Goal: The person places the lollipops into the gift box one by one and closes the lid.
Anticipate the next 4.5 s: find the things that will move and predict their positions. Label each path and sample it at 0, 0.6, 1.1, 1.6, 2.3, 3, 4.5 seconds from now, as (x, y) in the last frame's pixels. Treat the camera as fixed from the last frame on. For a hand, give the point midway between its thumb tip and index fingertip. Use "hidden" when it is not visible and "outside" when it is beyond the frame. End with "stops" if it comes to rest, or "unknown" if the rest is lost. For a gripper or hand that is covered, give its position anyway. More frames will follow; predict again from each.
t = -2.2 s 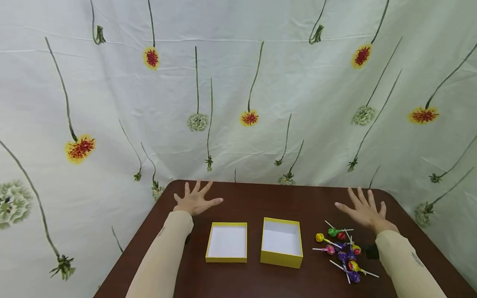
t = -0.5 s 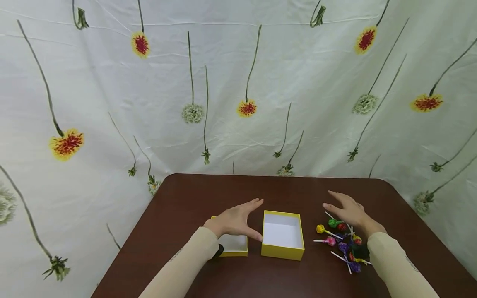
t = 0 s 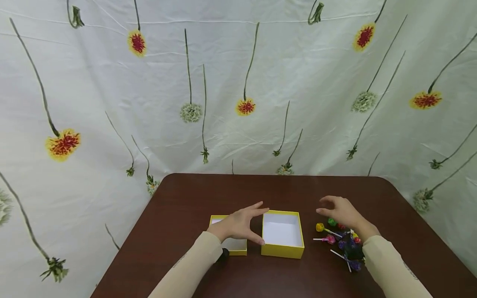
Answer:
yellow lollipop: (320, 227) (319, 227) (319, 228) (318, 227) (310, 213) (283, 213) (267, 226)
right hand: (308, 207) (309, 226) (308, 228) (306, 227) (299, 214) (273, 212) (256, 226)

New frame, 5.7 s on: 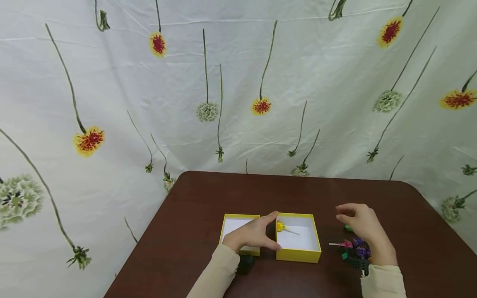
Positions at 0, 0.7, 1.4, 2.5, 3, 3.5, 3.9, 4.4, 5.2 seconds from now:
green lollipop: (349, 228) (352, 226) (347, 218) (292, 222) (281, 232) (280, 235) stops
right hand: (327, 213) (339, 223) (335, 217) (280, 222) (269, 234) (269, 237) (270, 235) (281, 221) (330, 233)

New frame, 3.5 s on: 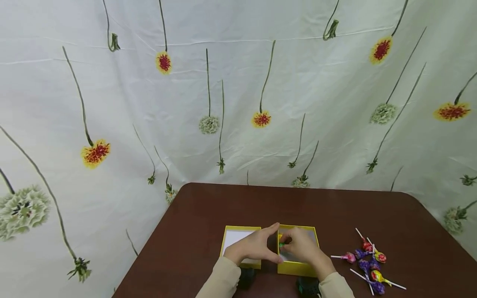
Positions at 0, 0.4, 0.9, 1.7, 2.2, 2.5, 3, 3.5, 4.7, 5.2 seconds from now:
pink lollipop: (350, 257) (350, 257) (350, 257) (350, 257) (349, 256) (347, 255) (347, 245) (344, 234) (319, 222) (308, 226)
right hand: (270, 248) (272, 245) (282, 231) (333, 243) (336, 252) (335, 254) (335, 246) (331, 233) (305, 220) (293, 226)

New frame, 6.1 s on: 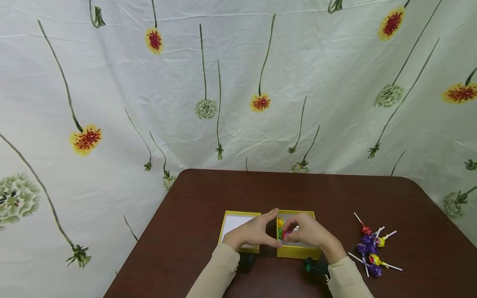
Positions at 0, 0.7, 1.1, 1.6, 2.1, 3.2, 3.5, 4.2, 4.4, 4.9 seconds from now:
red lollipop: (366, 231) (366, 231) (366, 231) (366, 231) (366, 231) (366, 231) (365, 229) (364, 229) (363, 227) (365, 215)
right hand: (273, 236) (271, 242) (271, 244) (272, 240) (301, 208) (356, 214) (356, 220) (352, 227) (352, 226) (353, 213)

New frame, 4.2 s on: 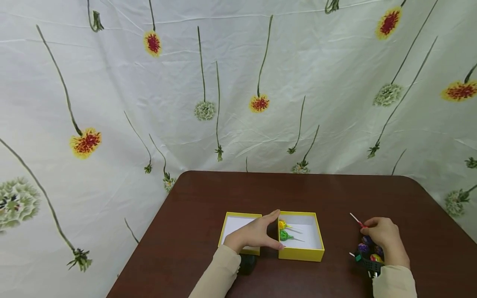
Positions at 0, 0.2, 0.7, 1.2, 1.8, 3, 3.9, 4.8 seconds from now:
red lollipop: (364, 228) (364, 227) (365, 215) (361, 205) (351, 203) (333, 198) (300, 213) (285, 233)
right hand: (353, 227) (353, 226) (354, 213) (348, 204) (337, 204) (321, 197) (288, 213) (273, 235)

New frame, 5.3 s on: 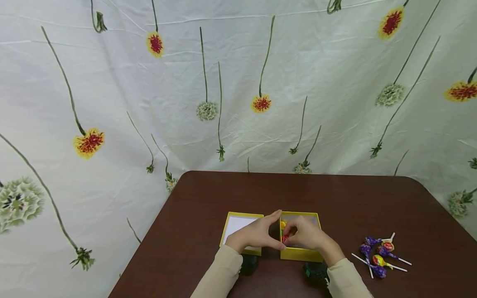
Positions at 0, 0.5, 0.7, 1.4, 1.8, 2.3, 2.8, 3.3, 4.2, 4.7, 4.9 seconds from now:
purple lollipop: (365, 249) (365, 249) (365, 249) (365, 249) (365, 249) (365, 249) (364, 247) (362, 243) (348, 222) (339, 215) (333, 213)
right hand: (275, 239) (277, 241) (276, 238) (313, 224) (339, 228) (356, 239) (353, 243) (351, 241) (336, 220) (326, 213) (321, 211)

